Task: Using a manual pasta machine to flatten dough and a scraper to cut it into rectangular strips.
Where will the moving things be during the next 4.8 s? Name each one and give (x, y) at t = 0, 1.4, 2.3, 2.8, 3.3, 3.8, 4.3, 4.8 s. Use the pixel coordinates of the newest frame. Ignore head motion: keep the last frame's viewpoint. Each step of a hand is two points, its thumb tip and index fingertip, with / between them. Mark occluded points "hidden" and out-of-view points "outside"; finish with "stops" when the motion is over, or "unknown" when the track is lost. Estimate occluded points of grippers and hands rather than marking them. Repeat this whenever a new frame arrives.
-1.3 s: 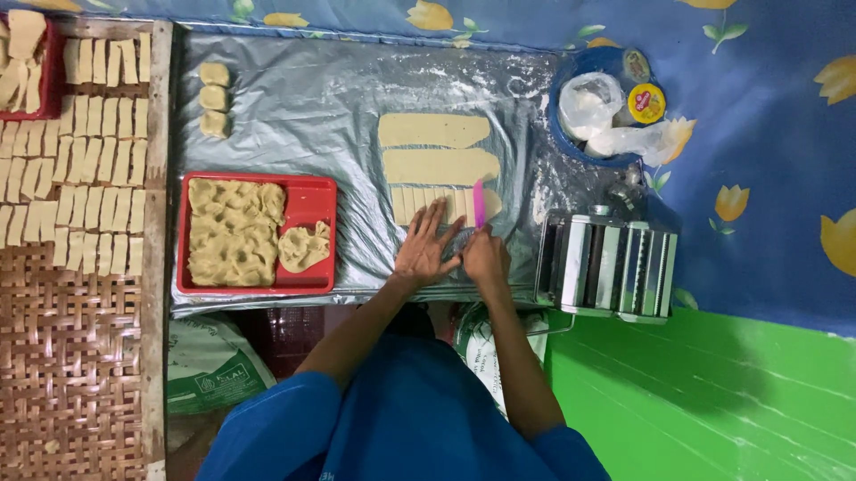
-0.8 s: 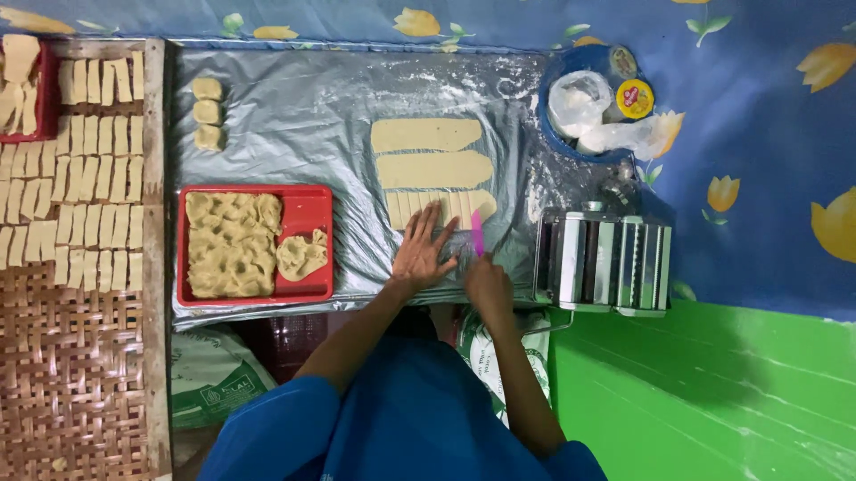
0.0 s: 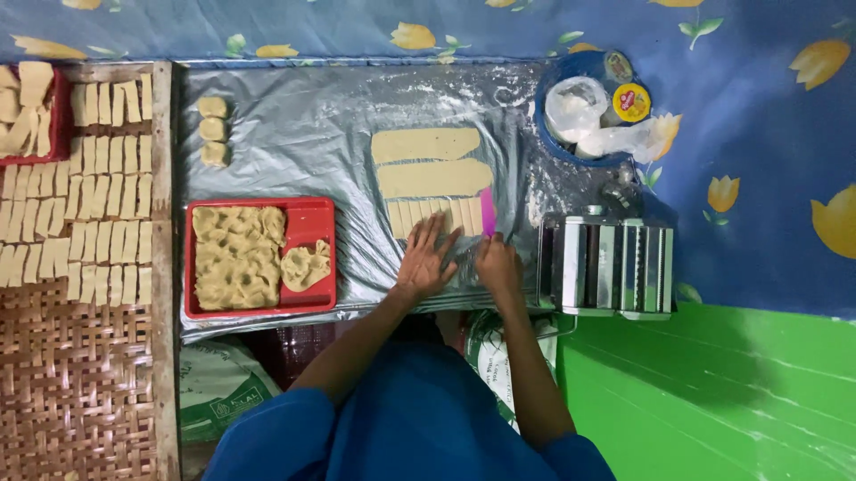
pink plastic scraper: (490, 226) (487, 240) (496, 249) (494, 229) (496, 230) (494, 228) (503, 229) (520, 215)
left hand: (458, 267)/(462, 230) (476, 264)/(481, 233) (477, 264)/(480, 233) (476, 267)/(478, 232) (477, 265)/(478, 231) (477, 266)/(478, 232) (478, 268)/(476, 232) (449, 274)/(448, 247)
right hand: (486, 239)/(490, 248) (483, 258)/(487, 260) (495, 261)/(495, 266) (491, 241)/(495, 249) (494, 240)/(497, 247) (490, 244)/(490, 247) (497, 246)/(500, 247) (509, 223)/(517, 227)

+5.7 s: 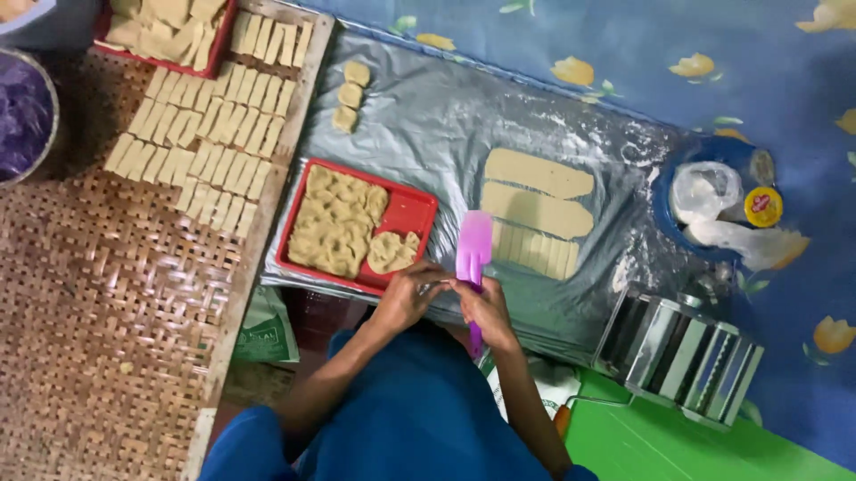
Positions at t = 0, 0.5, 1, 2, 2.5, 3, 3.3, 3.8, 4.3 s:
pink plastic scraper: (473, 271) (446, 256) (487, 252) (492, 217) (491, 227) (489, 235) (493, 216) (527, 265) (527, 252)
left hand: (448, 289)/(455, 280) (414, 252)/(418, 247) (404, 246)/(403, 248) (470, 213)/(484, 200) (476, 208)/(487, 194) (477, 209)/(486, 195) (475, 217)/(484, 200) (485, 217)/(477, 201) (426, 206)/(421, 204)
right hand: (449, 279)/(457, 294) (429, 254)/(429, 265) (484, 250)/(478, 257) (474, 237)/(482, 240) (483, 244)/(480, 252) (480, 254)/(478, 261) (483, 234)/(480, 243) (526, 263)/(514, 273) (525, 254)/(517, 270)

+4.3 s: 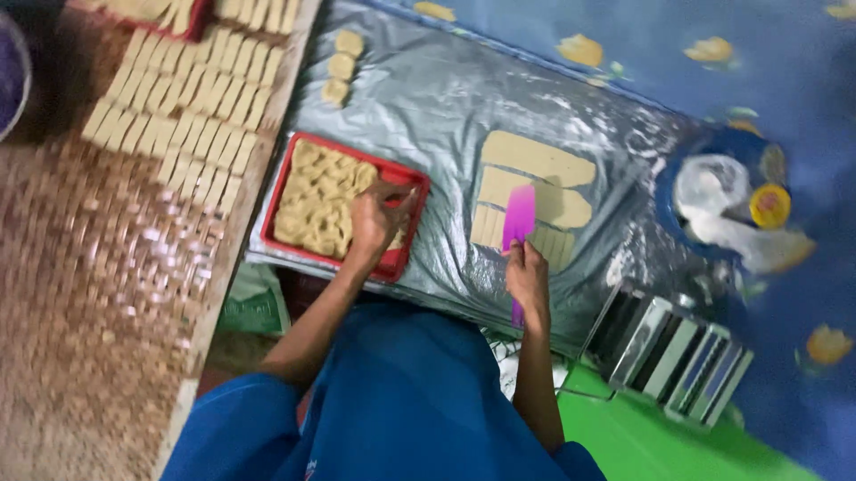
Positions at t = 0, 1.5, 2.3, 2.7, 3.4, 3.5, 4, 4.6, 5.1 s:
pink plastic scraper: (518, 242) (505, 209) (501, 224) (500, 238) (516, 211) (515, 213) (512, 212) (508, 233) (508, 244)
left hand: (415, 194)/(410, 192) (473, 207)/(487, 195) (486, 210)/(499, 182) (486, 203)/(498, 183) (489, 213)/(503, 185) stops
right hand: (515, 244)/(507, 260) (500, 215)/(499, 227) (488, 238)/(487, 247) (487, 256)/(483, 261) (508, 217)/(506, 229) (510, 216)/(508, 228) (506, 215)/(505, 230) (499, 239)/(499, 252) (500, 253)/(499, 267)

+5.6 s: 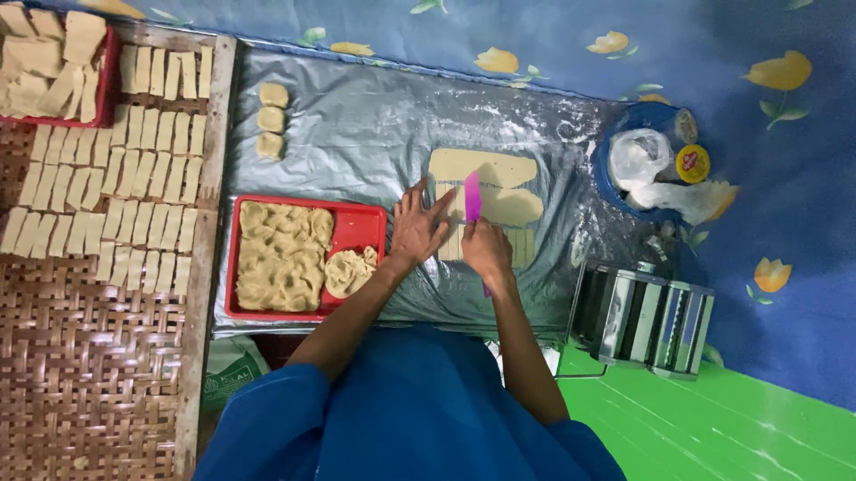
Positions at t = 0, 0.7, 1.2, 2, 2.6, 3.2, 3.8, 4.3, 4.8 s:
pink plastic scraper: (473, 216) (473, 216) (472, 214) (473, 247) (471, 218) (480, 216) (479, 214) (480, 237) (480, 245)
left hand: (446, 224)/(453, 193) (459, 225)/(461, 198) (459, 226)/(461, 197) (462, 225)/(461, 198) (459, 227)/(462, 199) (468, 229)/(469, 199) stops
right hand: (472, 222)/(475, 234) (473, 223)/(475, 232) (467, 223)/(473, 231) (470, 257)/(475, 267) (459, 230)/(459, 245) (476, 223)/(480, 236) (474, 224)/(476, 234) (478, 246)/(478, 259) (476, 251)/(481, 268)

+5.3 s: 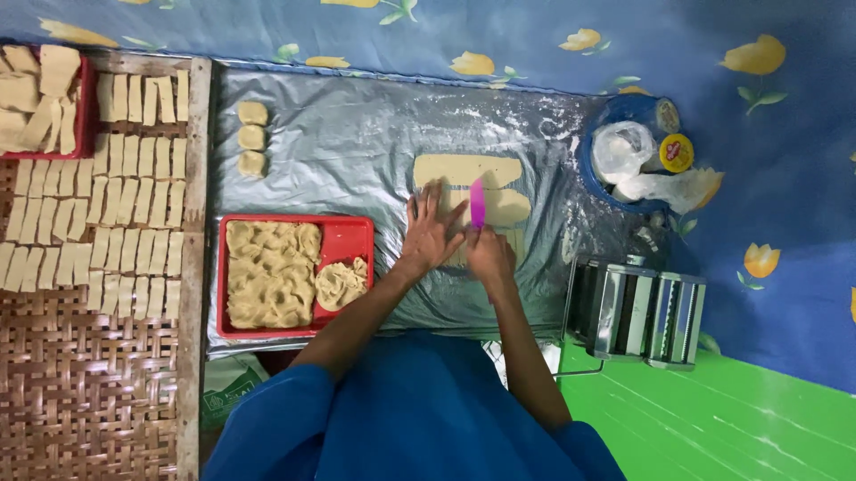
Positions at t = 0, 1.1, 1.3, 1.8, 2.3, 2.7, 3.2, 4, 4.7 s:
pink plastic scraper: (479, 222) (477, 224) (479, 237) (481, 248) (483, 216) (486, 219) (484, 220) (483, 242) (490, 226)
right hand: (470, 231)/(475, 243) (469, 241)/(472, 245) (475, 250)/(476, 258) (480, 259)/(480, 271) (480, 223)/(484, 236) (483, 228)/(486, 238) (479, 232)/(480, 242) (472, 260)/(471, 268) (483, 237)/(483, 241)

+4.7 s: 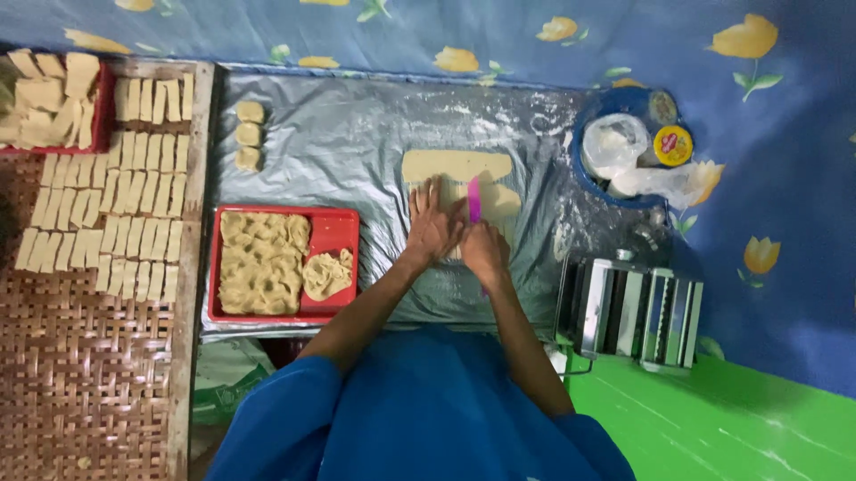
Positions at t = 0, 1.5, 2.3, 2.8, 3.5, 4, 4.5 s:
pink plastic scraper: (476, 220) (479, 230) (479, 228) (485, 216) (482, 215) (483, 240) (485, 243)
right hand: (467, 232)/(470, 237) (467, 245)/(475, 251) (472, 243)/(473, 251) (483, 224)/(488, 233) (474, 226)/(482, 233) (479, 248)/(483, 260) (483, 252)/(484, 266)

